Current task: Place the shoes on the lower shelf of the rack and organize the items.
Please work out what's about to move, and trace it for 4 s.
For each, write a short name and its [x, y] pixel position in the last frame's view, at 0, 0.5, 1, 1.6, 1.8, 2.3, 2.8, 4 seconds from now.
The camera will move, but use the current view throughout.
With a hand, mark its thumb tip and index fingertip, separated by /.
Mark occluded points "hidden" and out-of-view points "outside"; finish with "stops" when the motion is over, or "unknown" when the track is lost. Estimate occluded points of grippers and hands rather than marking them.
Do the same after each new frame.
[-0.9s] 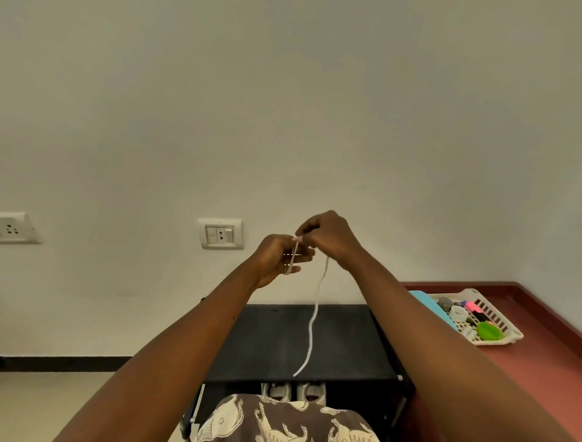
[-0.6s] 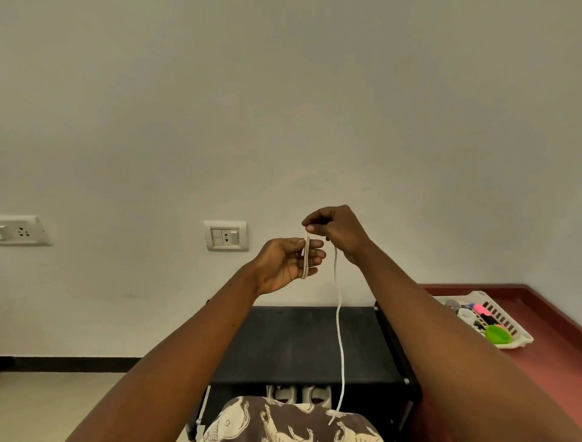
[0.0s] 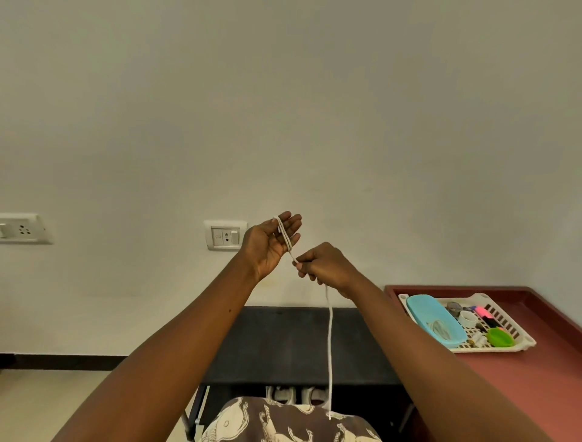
white shoelace: [286, 237] [299, 255] [297, 249] [284, 255] [292, 270] [298, 265] [291, 264] [429, 305]
left hand: [277, 222]/[293, 216] [296, 242]/[318, 247] [294, 233]/[312, 233] [279, 237]/[296, 238] [292, 257]/[310, 261] [292, 245]/[297, 252] [274, 236]/[280, 241] [420, 296]/[404, 290]
right hand: [298, 263]/[294, 266] [302, 228]/[295, 226] [303, 248]/[296, 245] [297, 270]/[292, 269] [299, 252]/[292, 250] [306, 249]/[303, 248] [298, 267]/[291, 266] [437, 301]/[442, 302]

